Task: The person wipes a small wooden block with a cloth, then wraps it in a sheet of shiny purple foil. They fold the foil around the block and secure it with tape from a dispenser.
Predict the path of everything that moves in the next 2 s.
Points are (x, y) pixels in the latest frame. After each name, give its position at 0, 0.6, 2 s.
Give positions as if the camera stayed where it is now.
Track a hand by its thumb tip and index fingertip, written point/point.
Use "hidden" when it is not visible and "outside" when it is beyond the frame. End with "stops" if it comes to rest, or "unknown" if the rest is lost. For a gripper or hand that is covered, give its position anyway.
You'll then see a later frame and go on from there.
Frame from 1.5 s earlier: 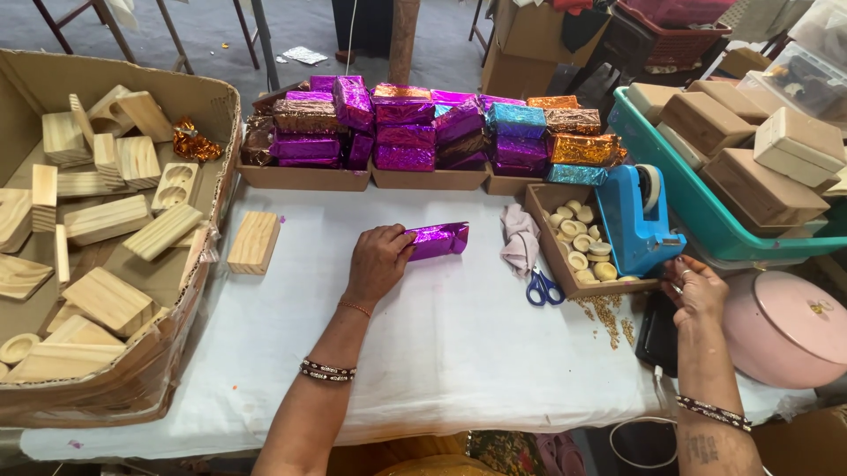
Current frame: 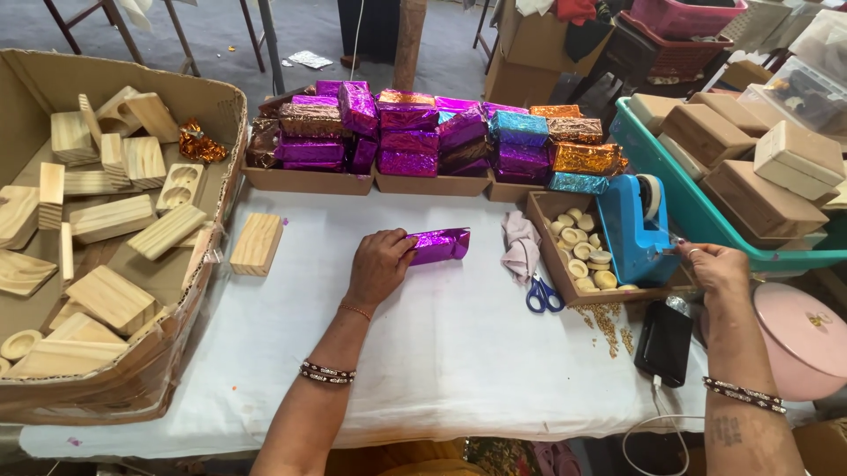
right hand: (683, 242)/(685, 246) (677, 256)/(672, 262) (671, 256)/(671, 264)

